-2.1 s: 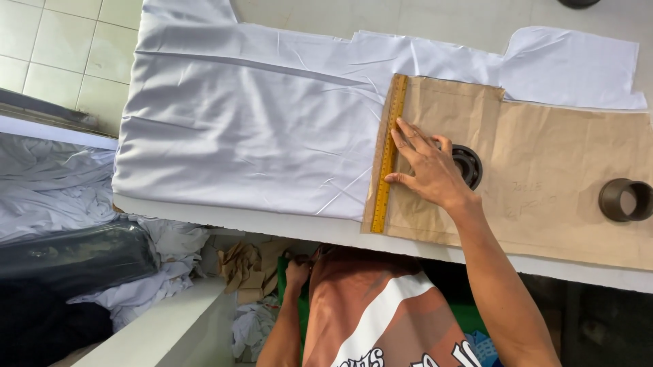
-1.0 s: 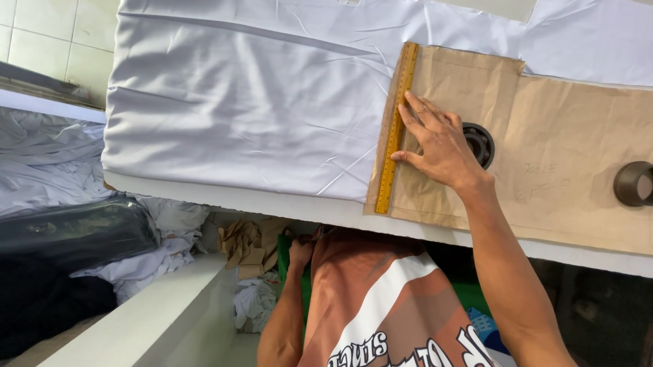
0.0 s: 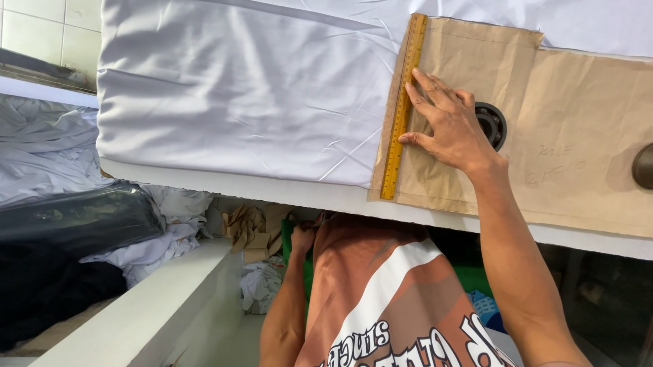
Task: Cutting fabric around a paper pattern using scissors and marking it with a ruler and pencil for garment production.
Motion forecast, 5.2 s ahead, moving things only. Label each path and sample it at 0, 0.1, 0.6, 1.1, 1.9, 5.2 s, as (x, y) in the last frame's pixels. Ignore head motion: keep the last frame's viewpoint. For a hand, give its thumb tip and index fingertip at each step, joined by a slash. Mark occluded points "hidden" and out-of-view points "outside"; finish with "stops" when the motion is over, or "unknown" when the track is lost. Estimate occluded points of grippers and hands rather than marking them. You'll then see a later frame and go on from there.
left hand: (315, 227)/(304, 224) (314, 228)/(305, 224) (314, 226)/(307, 224) (317, 224)/(310, 225) (316, 226)/(316, 225) (388, 240)/(384, 238)

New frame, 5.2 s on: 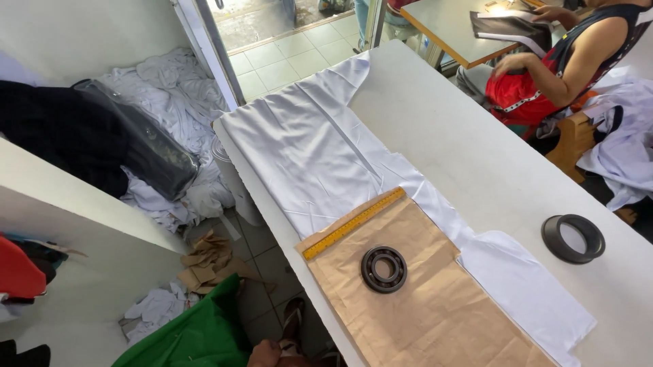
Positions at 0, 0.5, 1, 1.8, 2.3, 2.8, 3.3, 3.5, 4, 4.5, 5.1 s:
yellow pencil: hidden hidden hidden (318, 237) (287, 169) (295, 177) (297, 177) stops
left hand: (279, 346)/(278, 346) (278, 346)/(279, 352) (270, 343)/(277, 345) (328, 236)/(346, 246) (291, 162)/(308, 172) (302, 172)/(314, 180) (304, 174)/(316, 181) (306, 176)/(317, 182) stops

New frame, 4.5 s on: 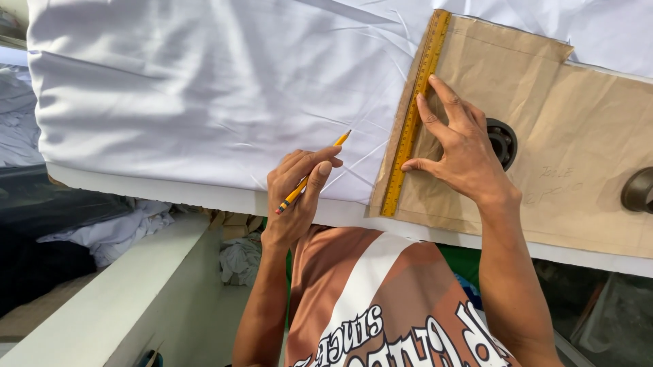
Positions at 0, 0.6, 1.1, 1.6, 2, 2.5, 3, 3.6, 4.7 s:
yellow pencil: (314, 171) (314, 170) (318, 172) (321, 172) (329, 156) (392, 46) (399, 42) (396, 38) (399, 58)
left hand: (326, 163)/(339, 148) (327, 163)/(341, 147) (331, 165)/(344, 150) (335, 166)/(347, 150) (340, 147)/(349, 127) (407, 43)/(413, 34) (416, 37)/(421, 34) (414, 36)/(420, 28) (411, 55)/(426, 42)

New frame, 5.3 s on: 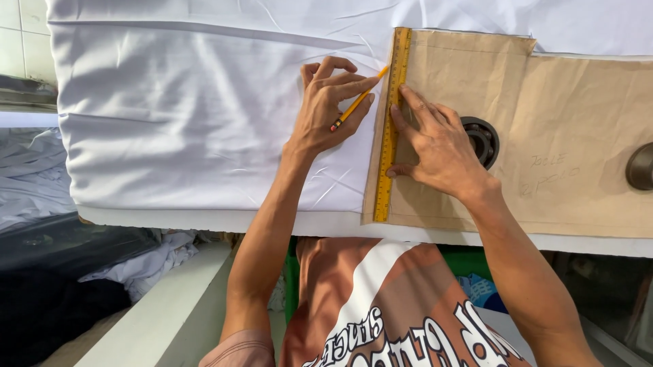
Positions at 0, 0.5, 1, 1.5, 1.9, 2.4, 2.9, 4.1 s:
yellow pencil: (360, 98) (358, 123) (355, 145) (353, 157) (352, 170) (349, 199) (347, 213) (342, 245)
left hand: (372, 93)/(382, 81) (369, 121)/(378, 108) (365, 140)/(375, 131) (363, 153)/(373, 143) (362, 166)/(372, 155) (358, 195)/(368, 185) (356, 206)/(366, 198) (352, 242)/(363, 234)

